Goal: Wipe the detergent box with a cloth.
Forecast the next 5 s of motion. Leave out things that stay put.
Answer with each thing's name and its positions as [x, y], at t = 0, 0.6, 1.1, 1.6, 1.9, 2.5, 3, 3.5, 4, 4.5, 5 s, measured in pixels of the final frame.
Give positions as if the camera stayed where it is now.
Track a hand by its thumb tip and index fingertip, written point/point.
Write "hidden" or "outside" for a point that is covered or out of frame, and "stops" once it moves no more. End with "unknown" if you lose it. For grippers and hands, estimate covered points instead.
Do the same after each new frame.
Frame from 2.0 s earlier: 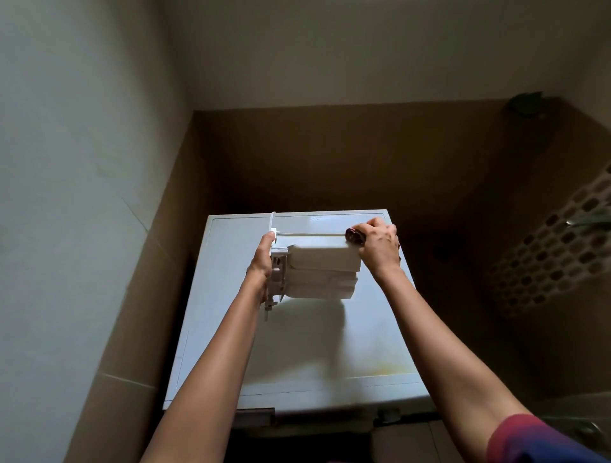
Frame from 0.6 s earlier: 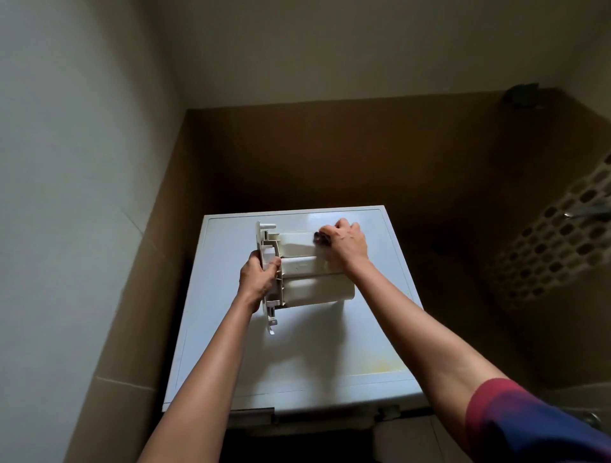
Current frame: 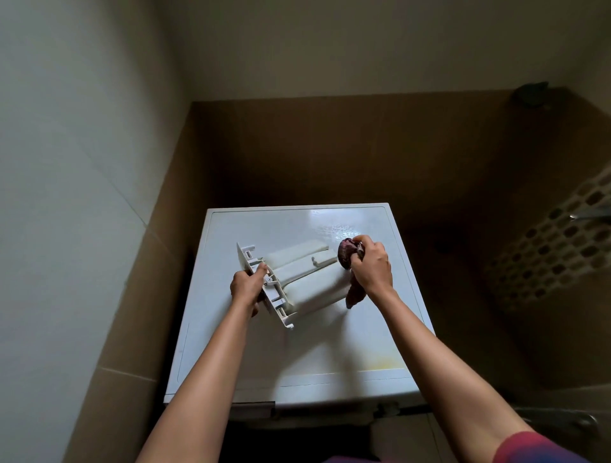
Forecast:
white detergent drawer with blue insert: [302, 278] [310, 279] [307, 263] [303, 263] [299, 265] [289, 267] [290, 282] [301, 267] [293, 268] [286, 259] [273, 270]
red checkered cloth: [351, 265] [375, 286] [366, 271] [363, 260] [330, 240] [311, 254] [276, 263] [364, 238] [319, 238] [365, 268] [333, 307]
left hand: [264, 264]/[263, 277] [258, 250]/[262, 264] [258, 216]/[267, 246] [278, 228]/[276, 238] [265, 220]/[259, 232] [263, 225]/[257, 237] [260, 224]/[254, 234] [261, 227]/[255, 236] [258, 230]/[255, 239] [233, 236]/[250, 256] [207, 270]/[228, 284]
right hand: [357, 255]/[355, 241] [363, 254]/[359, 263] [347, 246]/[357, 251] [346, 237]/[357, 239] [331, 242]/[329, 233] [305, 257]/[305, 251] [273, 264]/[269, 256] [368, 235]/[371, 231] [312, 231]/[315, 229] [370, 249]/[371, 245] [336, 287]/[340, 277]

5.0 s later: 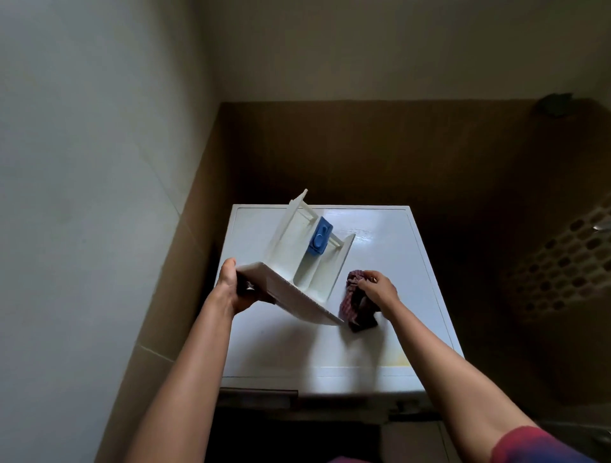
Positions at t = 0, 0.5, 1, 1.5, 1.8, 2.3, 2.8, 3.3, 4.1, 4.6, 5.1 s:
white detergent drawer with blue insert: [301, 263] [288, 281] [293, 326] [308, 362] [304, 346] [294, 329] [279, 298] [270, 286] [276, 280] [284, 279] [291, 250]
red checkered cloth: [358, 302] [374, 299] [374, 299] [374, 299] [374, 299] [374, 299] [361, 300] [363, 289] [307, 310] [368, 245] [292, 298]
left hand: [240, 259]/[258, 274] [244, 306]/[260, 310] [197, 346]/[241, 347] [257, 396]/[240, 381] [267, 396]/[259, 368] [260, 323]/[275, 346] [268, 316]/[276, 317] [265, 298]/[275, 299] [281, 293]/[291, 291] [264, 284]/[274, 285] [267, 275]/[287, 270]
right hand: [361, 283]/[364, 274] [332, 269]/[320, 276] [328, 321]/[329, 323] [343, 336]/[350, 344] [336, 319]/[340, 322] [321, 296]/[336, 308] [358, 303]/[379, 293] [371, 276]/[377, 281] [292, 285]/[296, 285] [382, 230]/[381, 233] [286, 283]/[278, 263]

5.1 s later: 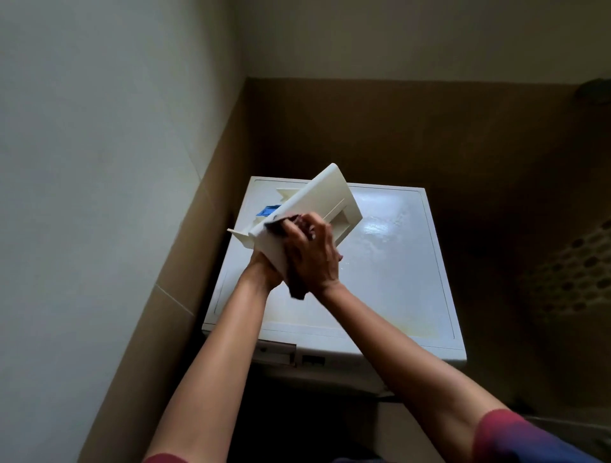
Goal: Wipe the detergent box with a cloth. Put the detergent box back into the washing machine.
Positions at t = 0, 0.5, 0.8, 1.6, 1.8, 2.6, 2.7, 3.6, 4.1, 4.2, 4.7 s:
white detergent drawer with blue insert: [298, 212] [290, 236] [288, 251] [278, 328] [263, 353] [213, 458] [213, 460] [216, 441] [221, 433] [222, 431] [215, 431]
red checkered cloth: [294, 253] [357, 249] [364, 280] stops
left hand: [273, 233]/[293, 231] [261, 242]/[276, 244] [262, 262]/[271, 263] [240, 336]/[237, 339] [234, 349]/[223, 357] [207, 450]/[219, 445] [222, 454]/[220, 450] [223, 430]/[218, 444] [233, 431]/[227, 439] [234, 430]/[228, 438] [224, 425]/[217, 434]
right hand: [289, 237]/[283, 219] [367, 220]/[366, 217] [361, 265]/[366, 255] [319, 264]/[313, 282] [306, 305]/[303, 313] [276, 381]/[271, 378] [274, 386]/[270, 385] [297, 340]/[293, 312] stops

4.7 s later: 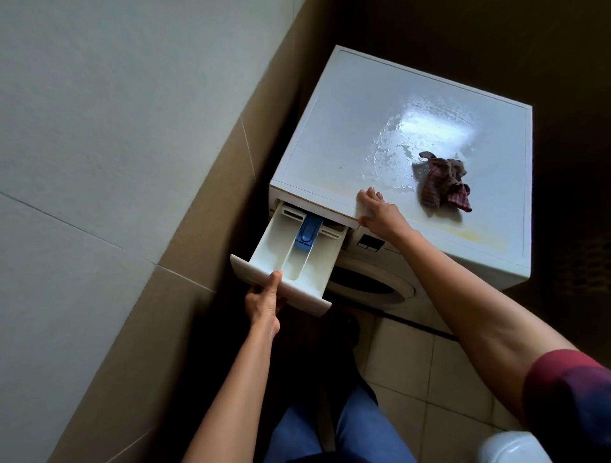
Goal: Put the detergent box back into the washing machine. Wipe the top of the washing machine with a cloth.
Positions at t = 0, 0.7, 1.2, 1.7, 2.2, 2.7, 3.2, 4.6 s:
white detergent drawer with blue insert: [293, 259] [311, 227] [319, 215] [329, 213] stops
red checkered cloth: [444, 183] [444, 183] [444, 183] [444, 183] [437, 182] [429, 175] [357, 201] [310, 207]
left hand: [282, 271]/[271, 279] [305, 214]/[295, 227] [312, 199]/[302, 211] [329, 197]/[296, 217] [388, 202]/[380, 191] [419, 216]/[400, 173] [322, 197]/[325, 190] [277, 171]/[282, 170]
right hand: [362, 220]/[362, 191] [364, 218]/[362, 190] [368, 218]/[360, 191] [380, 206]/[379, 189] [441, 179]/[462, 184] [450, 152]/[444, 157] [395, 196]/[397, 177] [301, 227]/[285, 209]

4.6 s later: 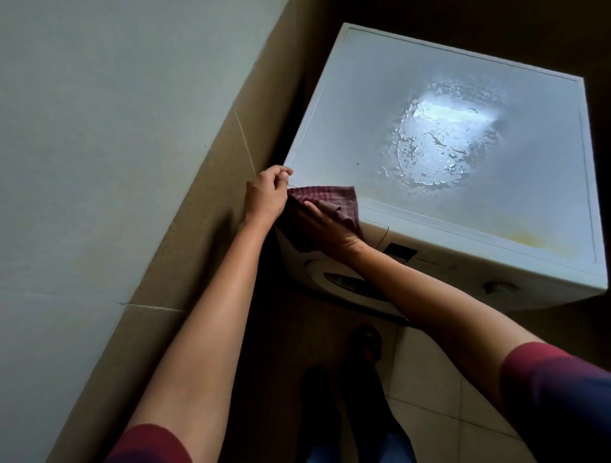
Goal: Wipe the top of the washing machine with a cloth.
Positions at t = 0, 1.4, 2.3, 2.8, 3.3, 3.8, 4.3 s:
red checkered cloth: [323, 212] [341, 172] [556, 207] [400, 140] [368, 158] [514, 125] [542, 156]
left hand: [281, 171]/[288, 169] [313, 174]/[297, 165] [356, 158]/[343, 148] [331, 127]/[316, 121] [332, 107]/[318, 103] [361, 106]/[348, 99] [348, 87]/[338, 78]
right hand: [313, 236]/[294, 216] [321, 168]/[333, 143] [550, 191]/[578, 180] [375, 127]/[403, 108] [338, 166]/[336, 136] [488, 112]/[502, 95] [521, 131]/[550, 129]

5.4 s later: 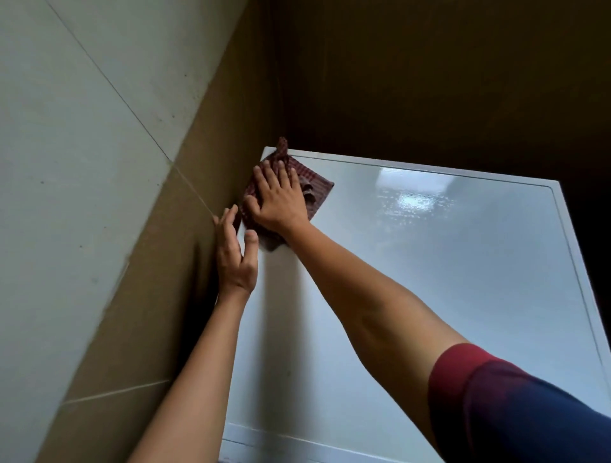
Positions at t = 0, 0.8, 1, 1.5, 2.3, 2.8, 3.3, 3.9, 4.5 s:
red checkered cloth: [285, 193] [499, 235] [544, 266] [446, 288] [265, 382] [409, 411] [576, 397] [547, 257] [408, 185]
left hand: [250, 228]/[235, 211] [263, 259]/[255, 249] [257, 272]/[249, 261] [218, 311]/[213, 301] [193, 347]/[190, 335] [298, 363]/[288, 347] [330, 345]/[322, 330] [332, 312]/[317, 292] [279, 245]/[266, 240]
right hand: [249, 196]/[259, 168] [471, 219]/[486, 196] [523, 246]/[550, 229] [412, 267]/[446, 248] [216, 410]/[218, 358] [374, 412]/[380, 365] [556, 371]/[576, 337] [527, 237]/[556, 221] [381, 170]/[402, 151]

